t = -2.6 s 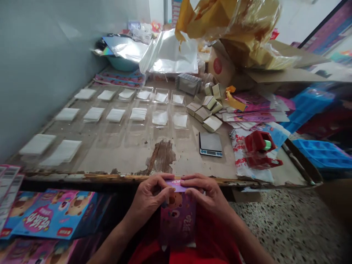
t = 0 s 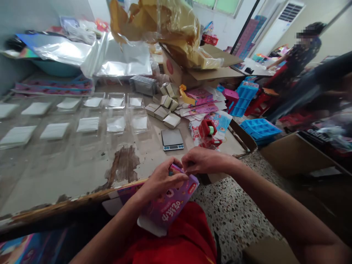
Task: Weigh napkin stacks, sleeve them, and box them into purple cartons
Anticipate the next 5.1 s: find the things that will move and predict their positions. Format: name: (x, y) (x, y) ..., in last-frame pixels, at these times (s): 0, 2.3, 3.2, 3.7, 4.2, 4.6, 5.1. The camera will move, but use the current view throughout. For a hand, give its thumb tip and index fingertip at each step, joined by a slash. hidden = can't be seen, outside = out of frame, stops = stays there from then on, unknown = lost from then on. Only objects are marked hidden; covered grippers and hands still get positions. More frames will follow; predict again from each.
purple cartoon carton: (169, 202) outside (87, 176) (101, 169) (108, 153) (104, 159) (102, 158)
white napkin stack in clear sleeve: hidden (61, 171) (114, 167) (122, 160) hidden hidden hidden
left hand: (187, 173)/(183, 169) outside (76, 207)/(85, 155) (97, 192)/(98, 150) (84, 148)/(94, 132) (99, 159)/(74, 150) (110, 166)/(100, 149)
right hand: (188, 174)/(189, 175) (93, 148)/(75, 150) (112, 154)/(111, 145) (129, 158)/(133, 157) (120, 143)/(127, 123) (121, 150)/(117, 136) (116, 149)/(106, 148)

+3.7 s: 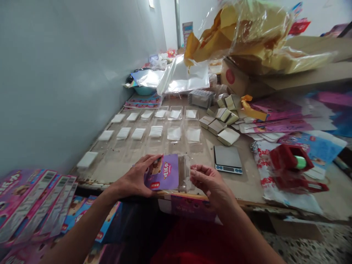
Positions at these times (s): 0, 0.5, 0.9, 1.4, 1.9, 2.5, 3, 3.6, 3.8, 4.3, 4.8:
purple cartoon carton: (164, 173) (173, 163) (169, 167) (168, 166) (167, 167) (171, 170) (173, 167) (175, 166) (184, 183) (212, 236) (219, 246)
left hand: (159, 193)/(164, 156) (160, 155)/(165, 142) (165, 165)/(153, 155) (172, 174)/(167, 157) (161, 167)/(157, 160) (169, 161)/(169, 155) (165, 173)/(166, 159) (169, 167)/(163, 152) unknown
right hand: (189, 173)/(190, 171) (185, 158)/(190, 138) (181, 162)/(180, 149) (181, 163)/(173, 159) (183, 162)/(177, 146) (177, 160)/(170, 155) (186, 164)/(173, 159) (228, 170)/(235, 144) (330, 170)/(322, 176) (326, 179)/(322, 184) (318, 200)/(320, 208)

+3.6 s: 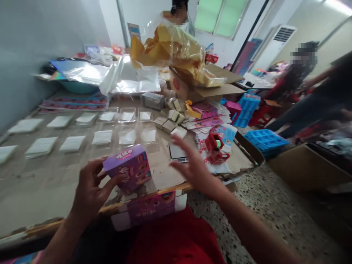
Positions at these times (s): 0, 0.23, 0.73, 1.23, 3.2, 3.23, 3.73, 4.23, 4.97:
purple cartoon carton: (129, 170) (140, 184) (170, 220) (176, 226) hidden hidden hidden hidden hidden
purple cartoon carton: (150, 209) (150, 209) (150, 209) (150, 209) (150, 209) (150, 209) (138, 226) (143, 173) (146, 177)
right hand: (176, 159)/(178, 137) (229, 146)/(228, 150) (228, 151)/(228, 155) (227, 165)/(229, 170) (174, 223)/(174, 220) (174, 223)/(174, 219) (154, 229)/(157, 223) (145, 183)/(145, 180) (157, 163)/(170, 140)

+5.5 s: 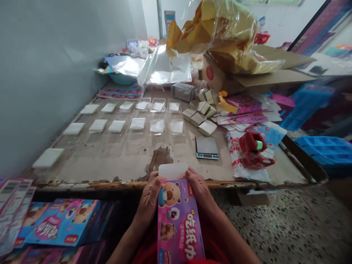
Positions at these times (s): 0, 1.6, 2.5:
purple cartoon carton: (178, 219) (168, 172) (210, 190)
left hand: (160, 178)/(168, 182) (162, 145)/(158, 145) (231, 159)/(224, 164)

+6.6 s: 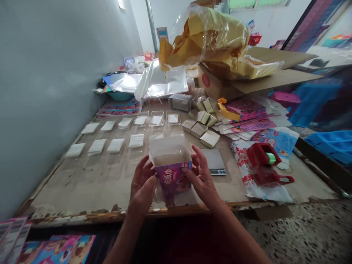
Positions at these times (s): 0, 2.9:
purple cartoon carton: (173, 173) (226, 253)
left hand: (159, 178)/(147, 159) (226, 232)/(218, 227)
right hand: (184, 171)/(189, 149) (305, 184)/(297, 188)

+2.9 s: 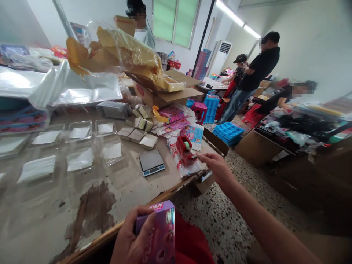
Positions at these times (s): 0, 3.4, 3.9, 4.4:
right hand: (196, 155)/(197, 160) (222, 186)/(221, 186) (220, 205)/(217, 204) (230, 183)/(228, 183)

